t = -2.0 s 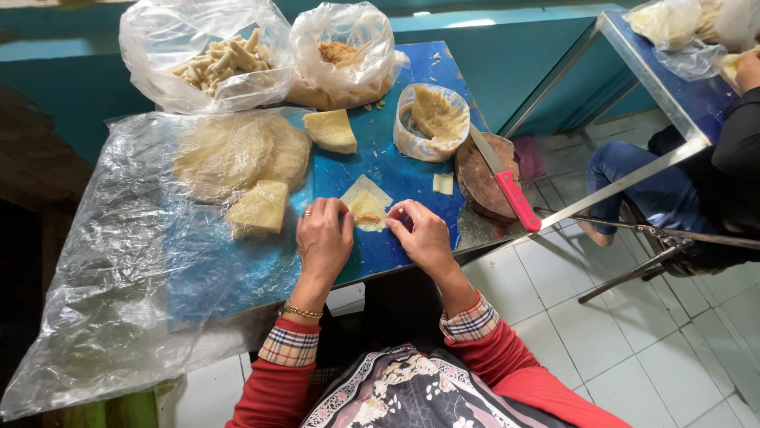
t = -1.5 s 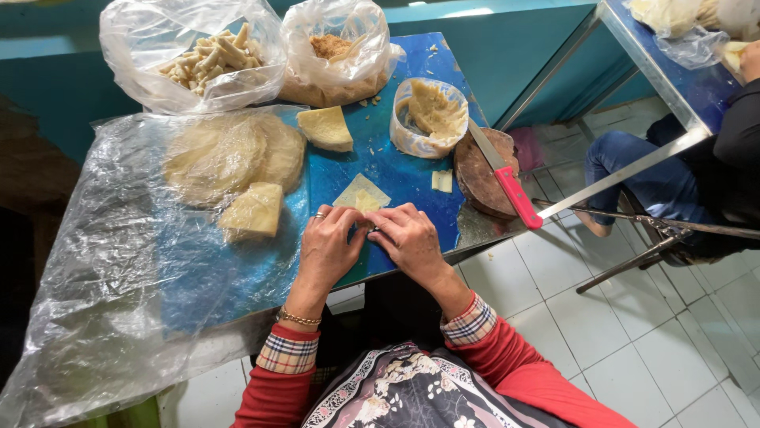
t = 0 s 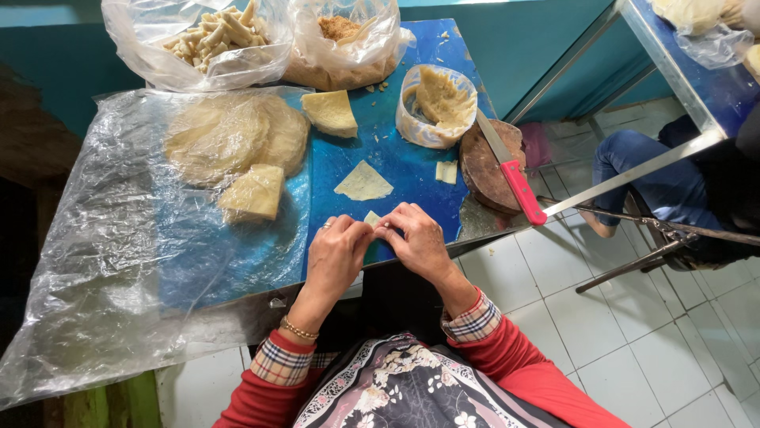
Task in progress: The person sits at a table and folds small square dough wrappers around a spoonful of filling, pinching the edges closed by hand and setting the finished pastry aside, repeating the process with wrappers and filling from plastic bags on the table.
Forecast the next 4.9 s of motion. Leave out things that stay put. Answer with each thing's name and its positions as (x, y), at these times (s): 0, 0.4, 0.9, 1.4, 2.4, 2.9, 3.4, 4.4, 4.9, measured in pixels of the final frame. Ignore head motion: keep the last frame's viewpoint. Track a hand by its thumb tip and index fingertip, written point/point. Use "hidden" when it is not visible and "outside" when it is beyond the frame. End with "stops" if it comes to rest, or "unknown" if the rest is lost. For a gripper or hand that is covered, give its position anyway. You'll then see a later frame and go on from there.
thin pale dough wrapper: (372, 222) (372, 221) (373, 221) (378, 220) (350, 165) hidden hidden hidden hidden
small plastic spoon: hidden hidden hidden hidden hidden hidden (340, 26) (376, 178) (378, 179)
left hand: (373, 234)/(369, 234) (369, 224)/(362, 226) (369, 227)/(367, 225) (371, 218)/(368, 219) (348, 200)/(347, 190) (375, 219)/(364, 193) (386, 226)/(376, 208) (350, 202)/(350, 184) (343, 201)/(342, 189)
right hand: (379, 230)/(381, 227) (376, 233)/(380, 227) (378, 233)/(381, 224) (378, 227)/(381, 217) (365, 161)/(357, 155) outside (350, 45)/(349, 50) (395, 179)/(389, 169) (402, 183)/(391, 169)

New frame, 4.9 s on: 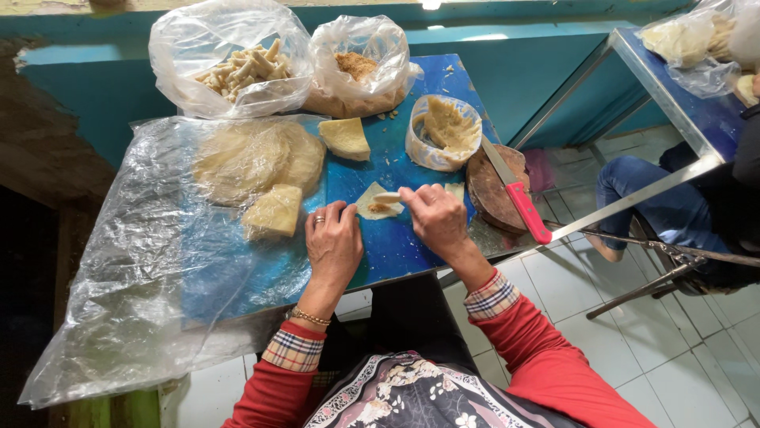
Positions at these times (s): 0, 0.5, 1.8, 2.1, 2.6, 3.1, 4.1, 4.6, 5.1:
thin pale dough wrapper: (378, 203) (378, 203) (376, 203) (375, 202) (378, 200) (378, 206) (380, 221) stops
small plastic spoon: (388, 199) (302, 30) hidden hidden hidden hidden hidden hidden hidden
left hand: (354, 220)/(353, 208) (363, 224)/(360, 216) (359, 200)/(345, 197) (360, 203)/(352, 200) (374, 212)/(372, 211) (370, 215)/(369, 216) (375, 230)/(374, 233) (381, 229)/(377, 228) (381, 229)/(377, 230)
right hand: (411, 202)/(401, 190) (330, 30)/(323, 23) (386, 203)/(392, 194) (387, 208)/(388, 198) (382, 218)/(378, 200) (383, 220)/(384, 217) (385, 233)/(388, 229) (386, 224)/(386, 222) (439, 158)/(439, 151)

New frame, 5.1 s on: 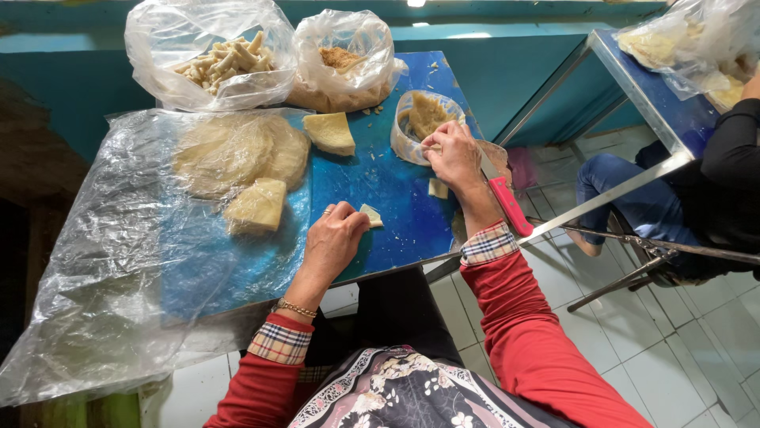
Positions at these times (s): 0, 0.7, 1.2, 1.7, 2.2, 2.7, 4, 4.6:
thin pale dough wrapper: hidden hidden hidden hidden hidden hidden (356, 159) (352, 215)
thin pale dough wrapper: hidden hidden hidden hidden hidden hidden (356, 158) (352, 215)
thin pale dough wrapper: hidden hidden hidden hidden hidden hidden (356, 159) (352, 215)
left hand: (367, 225)/(363, 225) (366, 225)/(364, 225) (365, 220)/(359, 216) (342, 206)/(343, 195) (347, 215)/(351, 206) (348, 219)/(354, 211) (342, 196)/(346, 191) (336, 202)/(346, 205)
right hand: (424, 154)/(424, 147) (393, 212)/(364, 205) (376, 226)/(374, 220) (371, 228)/(369, 206) (292, 62)/(287, 57) (333, 137)/(340, 129) (367, 153)/(368, 150) (363, 222)/(364, 214)

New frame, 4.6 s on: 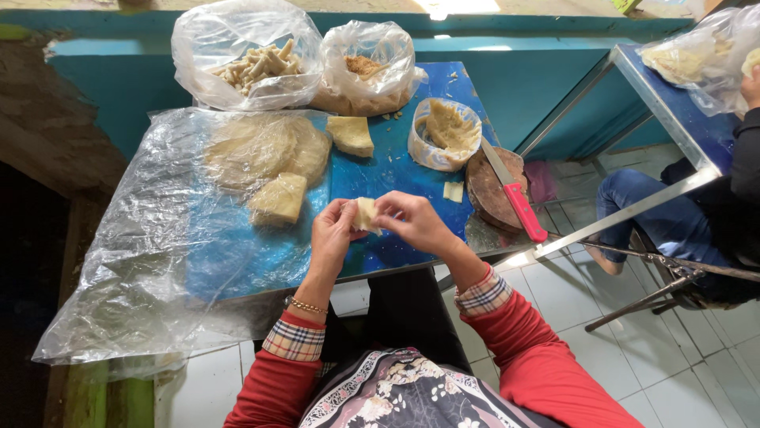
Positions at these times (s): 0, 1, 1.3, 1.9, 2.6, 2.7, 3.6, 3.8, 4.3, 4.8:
thin pale dough wrapper: (367, 215) (361, 198) stops
thin pale dough wrapper: (367, 215) (358, 225) (364, 228) (406, 198) (368, 215) (374, 210) stops
thin pale dough wrapper: (367, 215) (358, 224) (364, 228) (344, 240) (351, 243) (363, 242) (377, 227) stops
left hand: (352, 202)/(361, 206) (356, 230)/(364, 222) (365, 239)/(366, 230) (329, 243)/(333, 236) (340, 243)/(345, 237) (349, 242)/(354, 237) (361, 228)/(357, 215) (358, 223)/(355, 214) (358, 225)/(357, 215) (358, 232)/(362, 219)
right hand: (377, 221)/(379, 214) (369, 242)/(372, 228) (374, 244)/(375, 237) (410, 196)/(411, 195) (372, 232)/(367, 221) (383, 223)/(379, 213) (386, 226)/(386, 207) (397, 183)/(394, 174) (371, 185)/(375, 176) (383, 166)/(384, 161)

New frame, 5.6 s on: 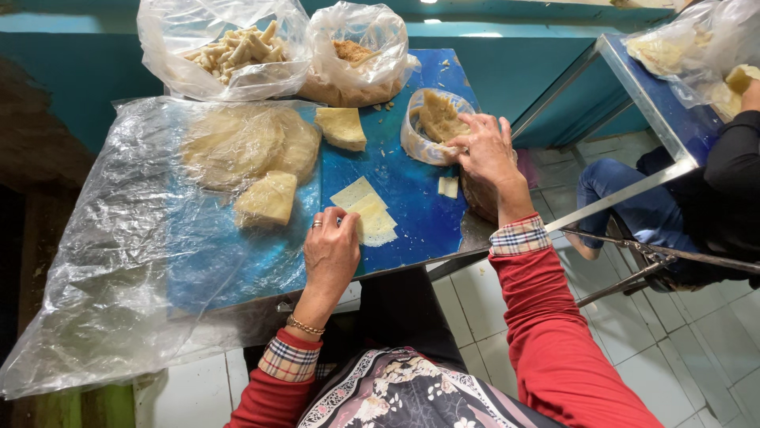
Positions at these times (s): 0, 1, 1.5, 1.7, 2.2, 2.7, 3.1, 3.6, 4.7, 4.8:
left hand: (351, 229)/(355, 218) (350, 230)/(354, 218) (357, 230)/(358, 223) (356, 231)/(358, 224) (358, 229)/(359, 224) (359, 231)/(360, 224) (357, 232)/(359, 226) (365, 232)/(361, 229) stops
right hand: (458, 156)/(453, 148) (478, 148)/(464, 134) (401, 224)/(374, 206) (398, 216)/(376, 195) (396, 202)/(365, 194) (399, 222)/(370, 209) (394, 183)/(365, 176) (434, 175)/(445, 135) (393, 49)/(389, 56) (403, 49)/(398, 58)

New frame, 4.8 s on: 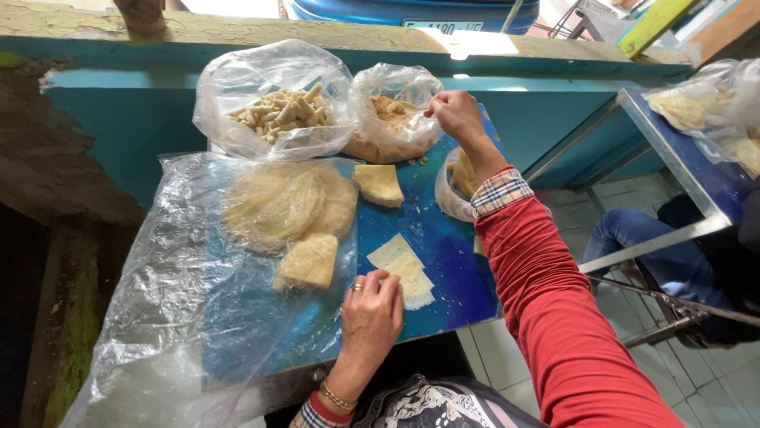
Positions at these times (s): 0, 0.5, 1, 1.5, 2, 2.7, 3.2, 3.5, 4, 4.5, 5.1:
thin pale dough wrapper: (414, 288) (414, 288) (414, 288) (414, 288) (414, 288) (414, 288) (413, 286) (410, 290) (403, 287) (405, 277) (404, 276)
small plastic spoon: (413, 115) (422, 241) (412, 273) (419, 268) (416, 111) hidden hidden hidden hidden hidden hidden
left hand: (399, 290)/(396, 281) (380, 278)/(384, 268) (392, 301)/(400, 281) (390, 300)/(396, 285) (388, 291)/(378, 280) (381, 286)/(374, 281) (389, 289)/(387, 285) (394, 295)/(394, 285) (391, 297)/(390, 286) (391, 273)/(382, 271) (389, 269)/(387, 270)
right hand: (433, 102)/(427, 109) (451, 238)/(446, 241) (438, 268)/(435, 267) (448, 265)/(445, 263) (433, 107)/(433, 108) (429, 291)/(436, 282) (416, 290)/(420, 283) (409, 300)/(412, 285) (400, 288)/(399, 280) (398, 293)/(400, 280) (402, 272)/(406, 265)

